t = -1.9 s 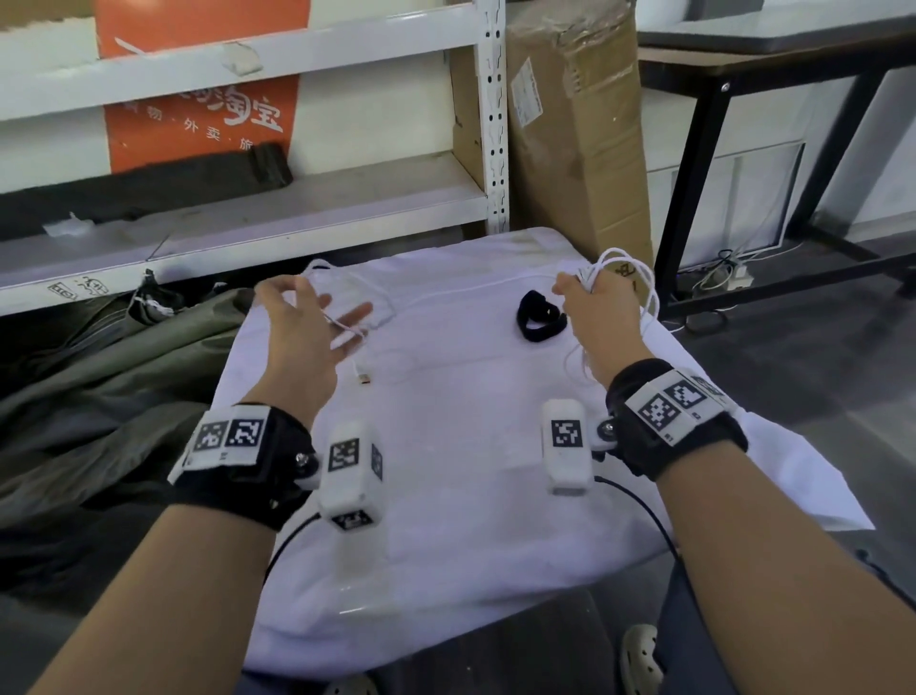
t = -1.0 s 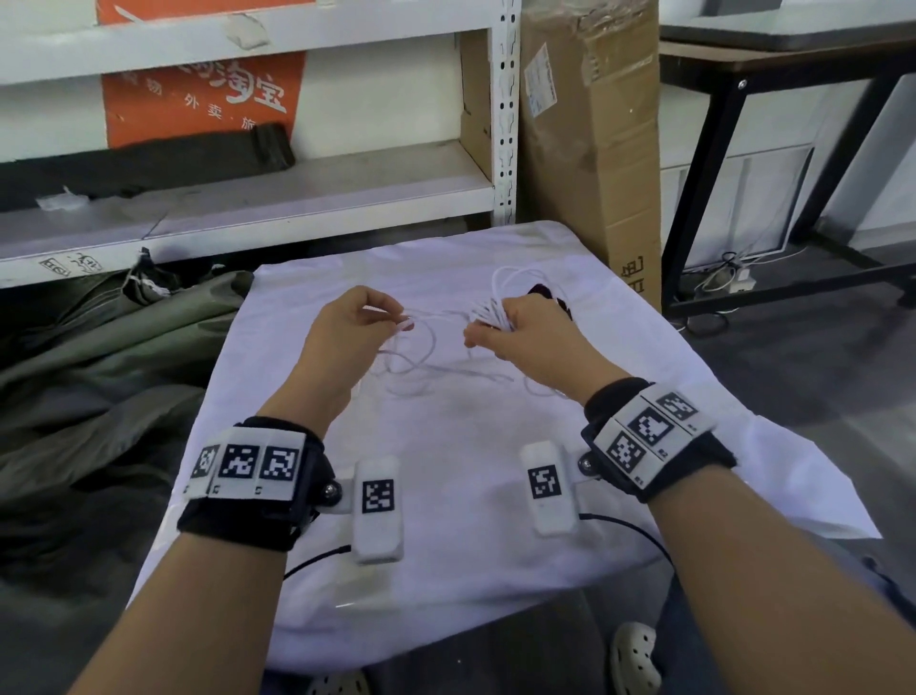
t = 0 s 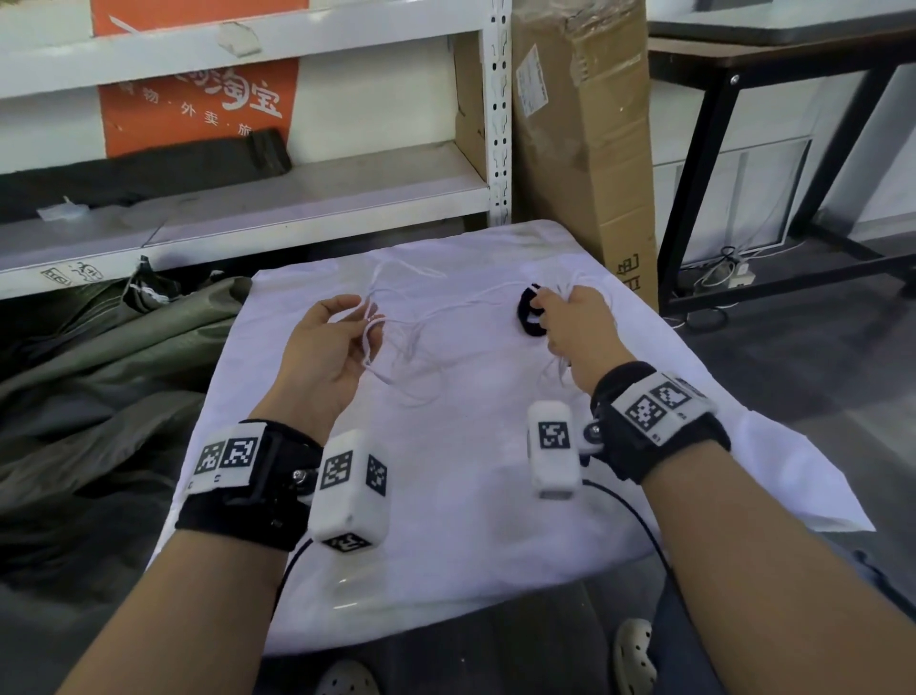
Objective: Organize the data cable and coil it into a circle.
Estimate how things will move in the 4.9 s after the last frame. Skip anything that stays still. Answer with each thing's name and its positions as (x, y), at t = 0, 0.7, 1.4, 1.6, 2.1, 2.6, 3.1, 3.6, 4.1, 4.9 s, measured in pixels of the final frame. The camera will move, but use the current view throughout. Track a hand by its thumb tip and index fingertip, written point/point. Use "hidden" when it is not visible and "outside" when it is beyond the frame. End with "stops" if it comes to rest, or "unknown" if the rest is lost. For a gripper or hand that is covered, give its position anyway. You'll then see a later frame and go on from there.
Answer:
white data cable: (479, 312) (538, 337) (533, 332) (545, 334) (576, 336) (551, 335) (489, 337) (558, 264) (603, 341) (507, 341)
left hand: (364, 321)/(359, 302) (400, 381)/(411, 353) (424, 379)/(404, 386) (412, 360)/(393, 387) (287, 309)/(305, 317) (331, 275)/(338, 245) (450, 245)/(467, 260) (450, 308)/(436, 349) (416, 371)/(393, 396) (472, 298)/(474, 319)
right hand: (544, 291)/(542, 310) (545, 286)/(538, 298) (537, 287)/(530, 300) (570, 275)/(560, 287) (653, 290)/(643, 295) (585, 270)/(578, 279) (499, 279)/(500, 317) (608, 216)/(630, 231) (695, 280)/(676, 279) (493, 318)/(483, 332)

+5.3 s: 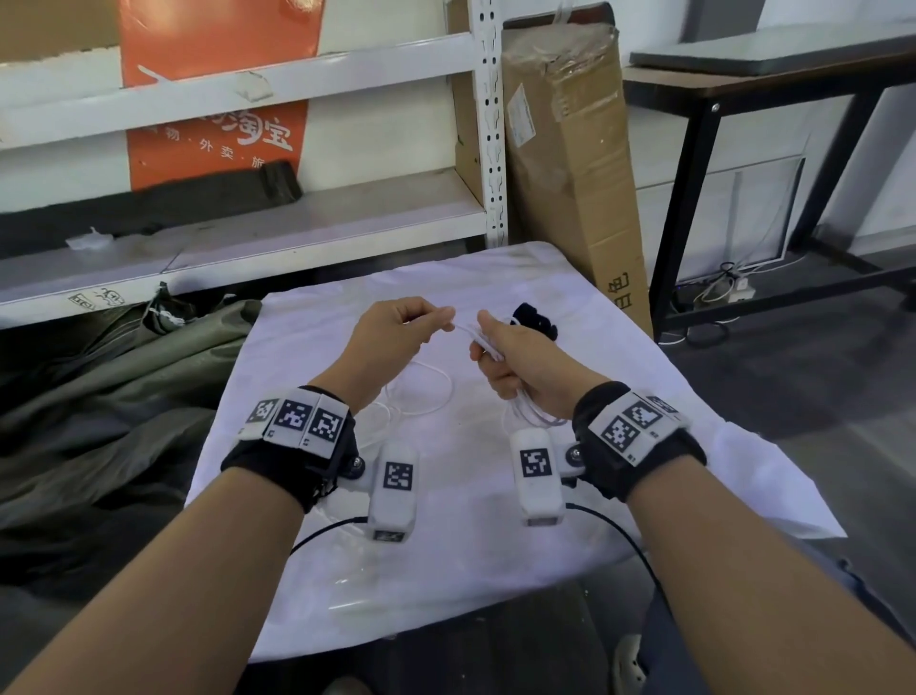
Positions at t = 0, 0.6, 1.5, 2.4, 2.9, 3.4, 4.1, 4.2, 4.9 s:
white data cable: (484, 358) (461, 357) (453, 371) (454, 381) (464, 364) (541, 325) (561, 326) (555, 327) (582, 333)
left hand: (453, 306)/(452, 330) (477, 359)/(490, 333) (428, 339)/(441, 333) (438, 334)/(452, 346) (445, 317)/(469, 353) (454, 364)/(445, 375) (415, 356)/(422, 364) (405, 335)/(412, 348) (337, 346)/(352, 352)
right hand: (477, 309)/(478, 355) (478, 285)/(484, 327) (477, 319)/(467, 331) (455, 325)/(456, 359) (492, 279)/(497, 296) (600, 281)/(610, 283) (628, 290)/(623, 291) (630, 295)/(625, 295) (654, 307)/(648, 304)

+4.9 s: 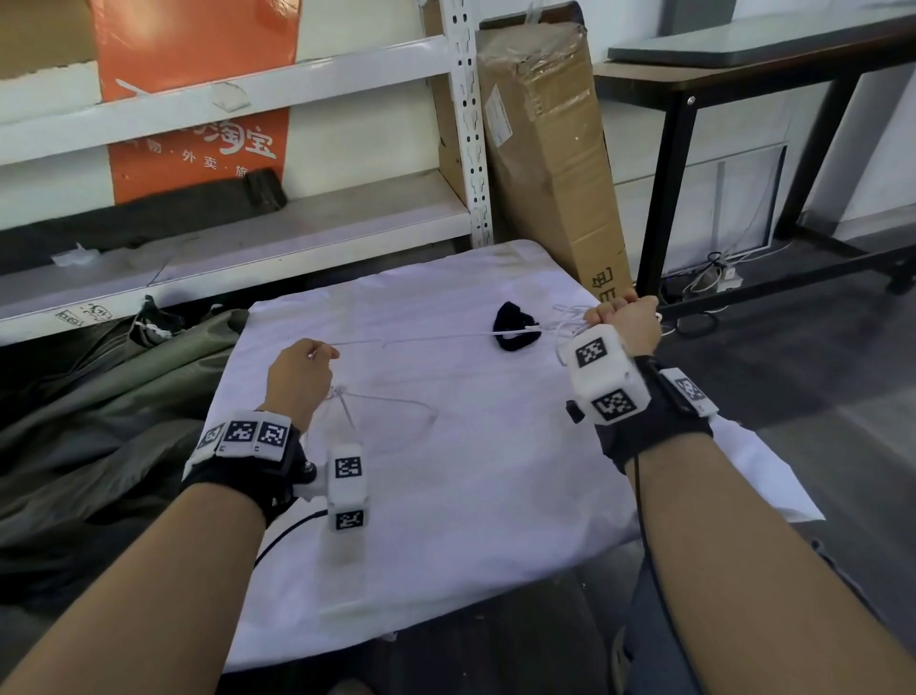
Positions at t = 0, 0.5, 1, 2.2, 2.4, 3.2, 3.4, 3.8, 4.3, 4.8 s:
white data cable: (561, 330) (538, 310) (548, 299) (515, 370) (472, 379) (466, 374) (464, 377) (461, 381) (470, 362) (476, 364)
left hand: (320, 352)/(336, 358) (339, 384)/(374, 363) (460, 370)/(462, 390) (450, 387)/(450, 404) (456, 364)/(450, 386) (449, 344)/(443, 329) (444, 334)/(435, 327) (445, 329)/(434, 333) (448, 333)/(451, 345) (463, 354)/(443, 355)
right hand: (631, 300)/(624, 299) (601, 264)/(584, 272) (612, 270)/(609, 274) (499, 302)/(493, 320) (451, 342)/(451, 366) (461, 316)/(474, 344) (459, 317)/(467, 348) (463, 314)/(458, 355) (471, 304)/(467, 342) (469, 308)/(482, 336)

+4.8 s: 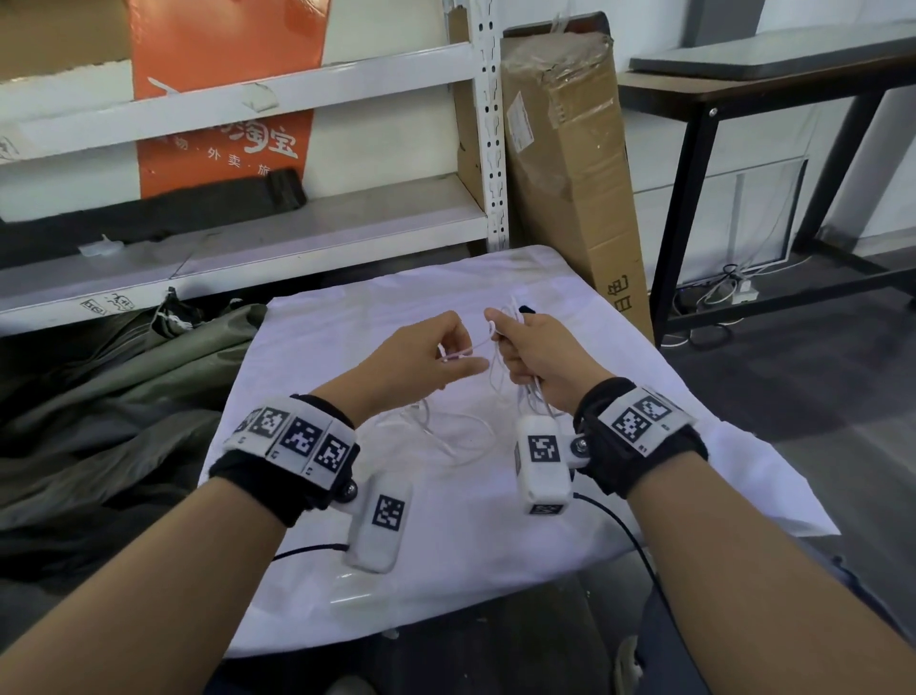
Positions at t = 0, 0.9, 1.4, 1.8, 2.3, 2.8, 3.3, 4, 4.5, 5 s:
white data cable: (494, 365) (464, 364) (556, 296) (592, 352) (577, 301) (485, 375) (443, 377) (476, 356) (526, 352) (536, 345)
left hand: (481, 354)/(462, 355) (444, 312)/(444, 330) (422, 375)/(422, 376) (403, 393)/(416, 404) (401, 375)/(430, 404) (431, 359)/(460, 383) (418, 344)/(448, 350) (390, 318)/(406, 317) (316, 329)/(325, 331) (314, 363)/(325, 347)
right hand: (488, 310)/(500, 337) (474, 312)/(487, 353) (623, 257)/(627, 270) unknown

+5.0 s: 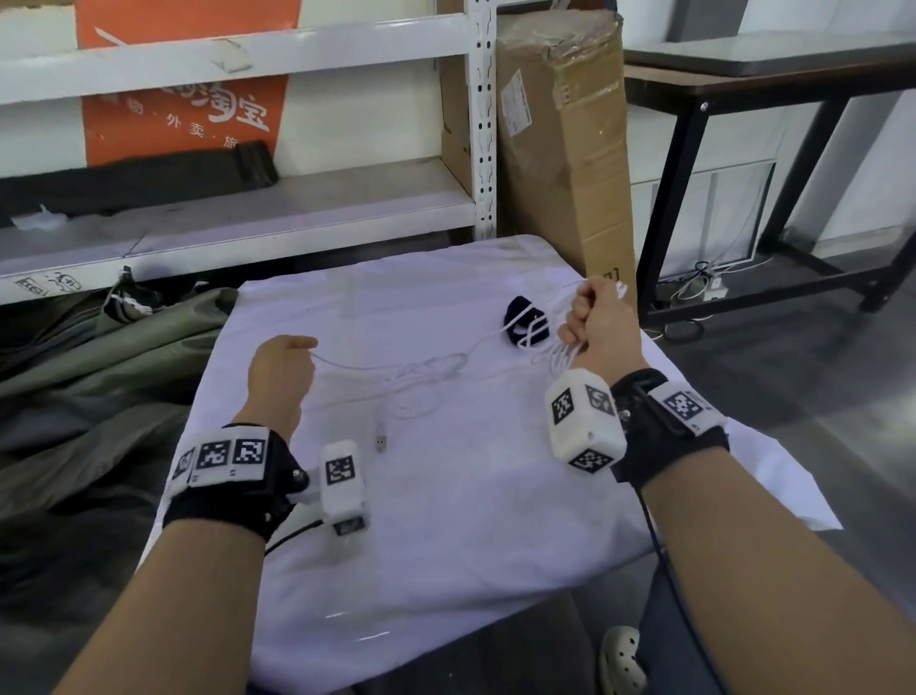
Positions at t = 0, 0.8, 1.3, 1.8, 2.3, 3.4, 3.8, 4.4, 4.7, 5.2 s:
white data cable: (541, 337) (542, 313) (583, 336) (569, 318) (497, 335) (516, 299) (575, 315) (614, 324) (586, 296) (486, 370)
left hand: (299, 353)/(309, 336) (421, 339)/(424, 356) (286, 331)/(297, 330) (270, 343)/(248, 311) (472, 339)/(476, 350) (447, 344)/(423, 377) (422, 354)/(400, 377) (412, 343)/(408, 355) (439, 353)/(436, 374) (445, 326)/(449, 350)
right hand: (583, 288)/(584, 296) (586, 264)/(589, 277) (646, 300)/(643, 305) (613, 283)/(615, 292) (510, 281)/(511, 307) (580, 249)/(576, 262) (659, 283)/(645, 289) (631, 287)/(627, 284) (548, 293)/(541, 288) (468, 357)/(454, 358)

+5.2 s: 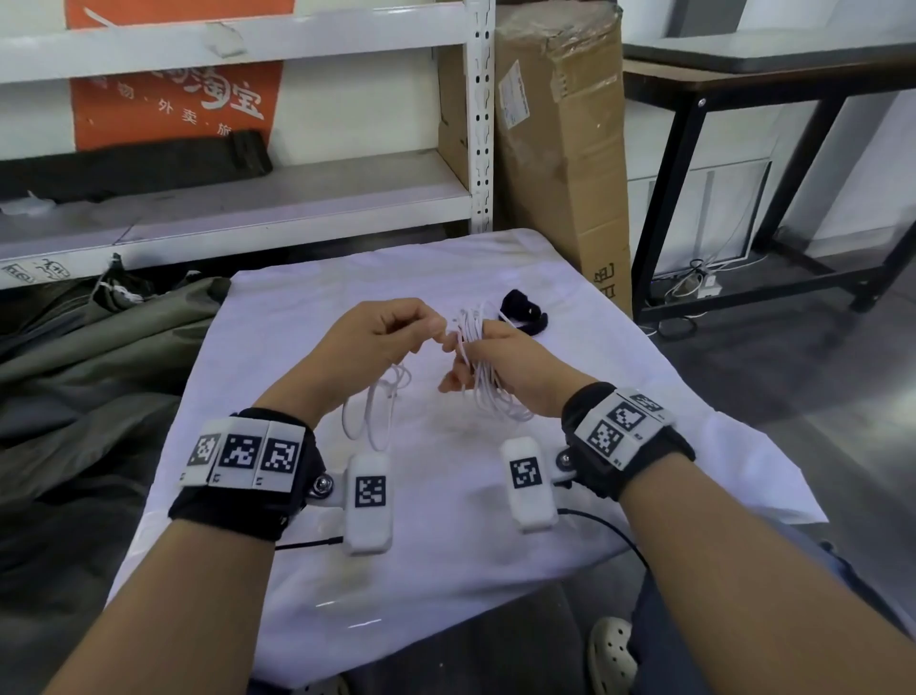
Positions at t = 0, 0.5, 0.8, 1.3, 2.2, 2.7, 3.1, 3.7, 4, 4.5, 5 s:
white data cable: (479, 361) (461, 352) (490, 335) (547, 333) (540, 334) (528, 341) (530, 340) (465, 350) (453, 351) (497, 337) (517, 334)
left hand: (438, 317)/(443, 341) (429, 320)/(429, 335) (384, 312)/(401, 327) (285, 311)/(304, 315) (338, 344)/(337, 322) (404, 400)/(407, 379) (394, 377)/(391, 373) (442, 352)/(418, 364) (442, 348)/(418, 369) (402, 309)/(407, 326) (326, 312)/(337, 303)
right hand: (462, 349)/(448, 349) (466, 293)/(476, 334) (527, 269)/(522, 301) (604, 290)/(596, 304) (596, 288)/(581, 296) (577, 291)/(565, 301) (572, 283)/(553, 300) (461, 296)/(458, 327) (446, 311)/(466, 337) (510, 311)/(517, 316) (552, 299)/(547, 303)

